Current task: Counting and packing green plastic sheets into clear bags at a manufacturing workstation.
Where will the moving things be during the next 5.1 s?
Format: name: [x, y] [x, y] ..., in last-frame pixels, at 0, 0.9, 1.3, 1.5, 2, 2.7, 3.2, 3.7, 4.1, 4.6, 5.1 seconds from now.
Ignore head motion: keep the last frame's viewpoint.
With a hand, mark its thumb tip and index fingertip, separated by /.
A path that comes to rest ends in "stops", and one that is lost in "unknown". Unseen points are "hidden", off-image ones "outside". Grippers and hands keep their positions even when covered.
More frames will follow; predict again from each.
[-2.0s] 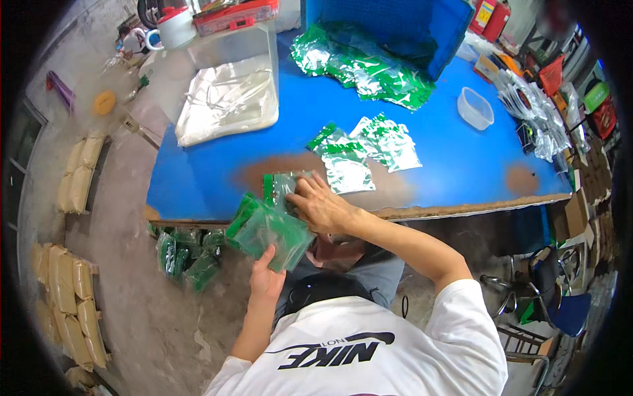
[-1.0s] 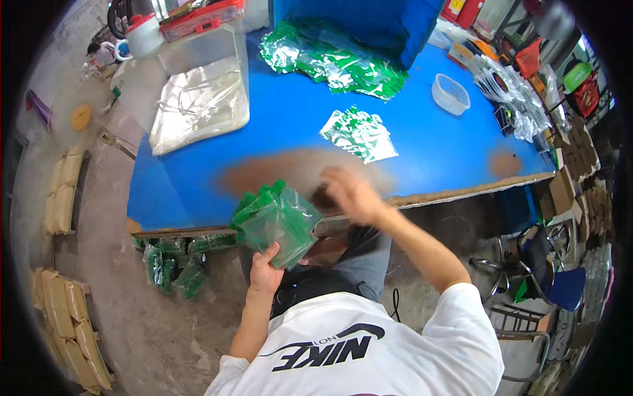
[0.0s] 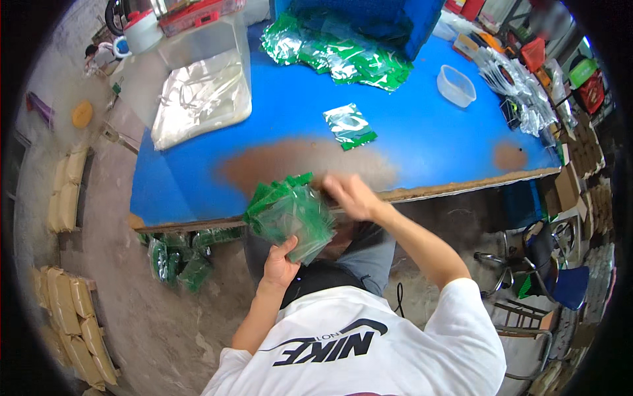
stack of green plastic sheets: [290, 218] [283, 154] [291, 159] [278, 175] [275, 192] [261, 163] [262, 228] [263, 228] [247, 224] stops
loose pile of green plastic sheets: [338, 54] [338, 54] [338, 54] [338, 54] [334, 59] [333, 88] [335, 98] stops
left hand: [294, 239]/[295, 223] [290, 187]/[274, 153] [299, 184]/[272, 141] [292, 195]/[279, 167] [296, 209]/[290, 194] [275, 182]/[262, 162] [263, 246]/[266, 226] [267, 251]/[262, 232] [253, 250]/[246, 234] [253, 254]/[250, 235] [248, 257]/[250, 234]
right hand: [326, 180]/[326, 180] [295, 182]/[320, 118] [302, 187]/[307, 146] [302, 196]/[291, 150] [320, 40]/[342, 37] [318, 133]/[325, 98] [303, 203]/[296, 182] [292, 198]/[279, 184] [278, 198]/[270, 186] [274, 190]/[273, 178] [272, 197]/[275, 184]

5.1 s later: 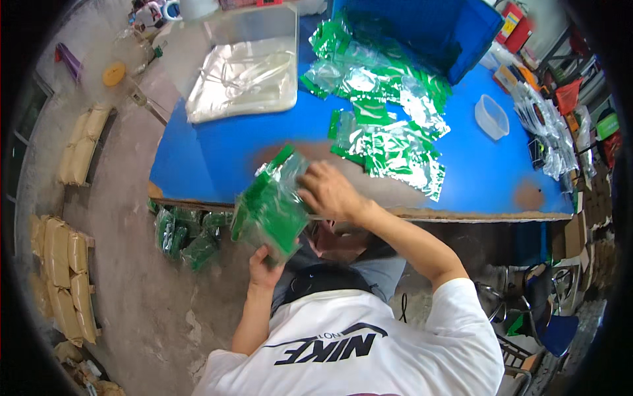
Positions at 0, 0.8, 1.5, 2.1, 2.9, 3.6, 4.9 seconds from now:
stack of green plastic sheets: [269, 216] [276, 209] [289, 214] [277, 220] [296, 167] [311, 150] [308, 164]
left hand: [264, 248]/[269, 226] [261, 244]/[271, 221] [274, 244]/[284, 220] [271, 250]/[273, 226] [298, 204]/[294, 173] [307, 179]/[279, 148] [306, 194]/[270, 139]
right hand: [301, 193]/[305, 181] [328, 194]/[333, 183] [339, 150]/[348, 129] [328, 160]/[324, 150] [312, 199]/[322, 131] [307, 164]/[315, 145] [315, 181]/[331, 147]

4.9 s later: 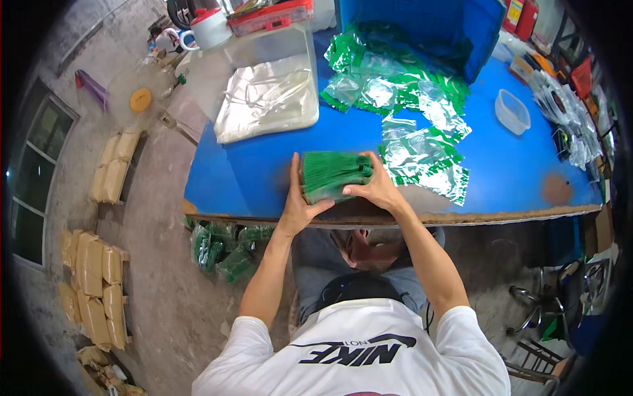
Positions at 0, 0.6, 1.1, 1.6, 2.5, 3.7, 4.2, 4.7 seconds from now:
stack of green plastic sheets: [334, 175] [334, 172] [315, 179] [333, 190] [368, 199] [361, 194] [375, 166] [353, 169]
large clear plastic bag: [267, 98] [267, 98] [267, 98] [267, 98] [265, 98] [283, 176] [393, 182] [402, 177]
left hand: [334, 204]/[296, 154] [335, 204]/[317, 162] [333, 202]/[318, 163] [287, 167]/[301, 153] [274, 109]/[264, 113] [314, 159]/[308, 165] [397, 197]/[387, 198] [425, 234]/[422, 225]
right hand: [341, 191]/[356, 157] [340, 188]/[349, 156] [333, 192]/[342, 138] [327, 194]/[337, 166] [376, 189]/[372, 176] [360, 180]/[360, 174] [380, 153]/[373, 155] [353, 156]/[357, 144]

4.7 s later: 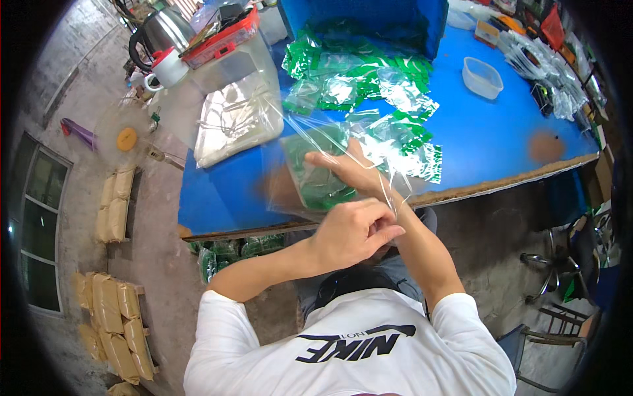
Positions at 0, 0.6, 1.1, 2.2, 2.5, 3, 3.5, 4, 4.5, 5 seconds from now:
stack of green plastic sheets: [318, 168] [329, 172] [331, 213] [315, 184] [306, 179] [298, 187] [306, 175] [312, 175] [303, 178] [303, 178]
large clear plastic bag: [331, 168] [326, 183] [331, 204] [329, 188] [324, 191] [322, 202] [324, 198] stops
long thin plastic strip: hidden hidden hidden hidden hidden hidden hidden [238, 115] [246, 101] [252, 95]
left hand: [393, 219]/[389, 210] [342, 113]/[335, 114] [381, 171]/[378, 149] [268, 179]/[296, 172] [274, 184]/[283, 178] [261, 193]/[268, 186] [279, 183]/[279, 172] [301, 156]/[297, 137] [267, 90]/[263, 93] [266, 89]/[271, 93]
right hand: [314, 156]/[320, 144] [318, 165]/[321, 156] [311, 193]/[313, 185] [350, 145]/[319, 169] [354, 152]/[307, 167] [326, 162]/[304, 177] [320, 174]/[301, 188] [349, 259]/[340, 258] [311, 206]/[310, 211] [265, 93]/[266, 89]

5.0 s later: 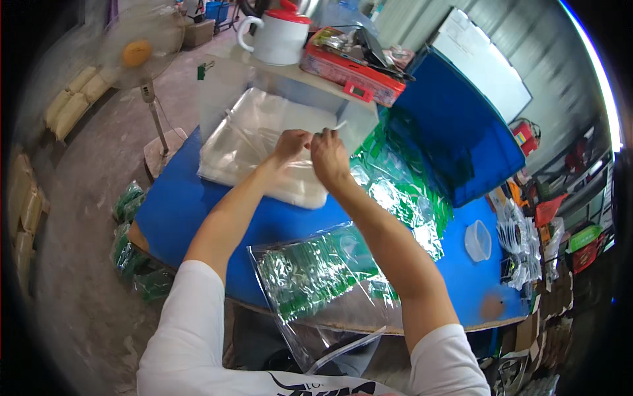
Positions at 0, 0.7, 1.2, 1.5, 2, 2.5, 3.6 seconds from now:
long thin plastic strip: [311, 139] [329, 139] [322, 143] [300, 135] [171, 178] [219, 309] [352, 102]
left hand: [318, 136]/[317, 142] [324, 140]/[323, 143] [319, 138]/[317, 143] [312, 126]/[308, 132] [148, 151]/[150, 151] [218, 390]/[234, 393] [263, 141]/[241, 120]
right hand: [322, 146]/[324, 140] [348, 129]/[347, 130] [357, 145]/[355, 140] [374, 181]/[379, 174] [324, 211]/[328, 205] [226, 140]/[188, 168] [429, 108]/[410, 123]

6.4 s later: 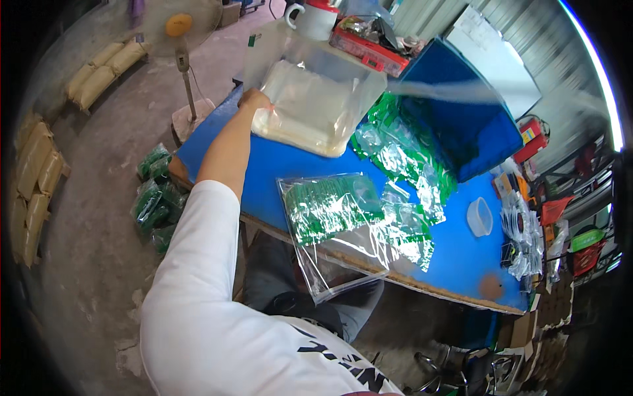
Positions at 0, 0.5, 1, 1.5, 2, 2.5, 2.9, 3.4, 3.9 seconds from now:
long thin plastic strip: [445, 92] [539, 223] [477, 170] [463, 258] [450, 280] [443, 283] [445, 282] [445, 291] [444, 295]
small crumpled clear packet: [358, 25] [358, 25] [358, 25] [358, 25] [360, 20] [362, 17] [363, 14] [370, 17] [364, 23]
left hand: [271, 108]/[255, 97] [433, 183]/[439, 79] [473, 189]/[465, 199] [357, 16]/[350, 14] [349, 26]/[344, 20] [345, 30]/[338, 24] [351, 9]/[337, 1] [356, 5]/outside [363, 6]/[368, 1]

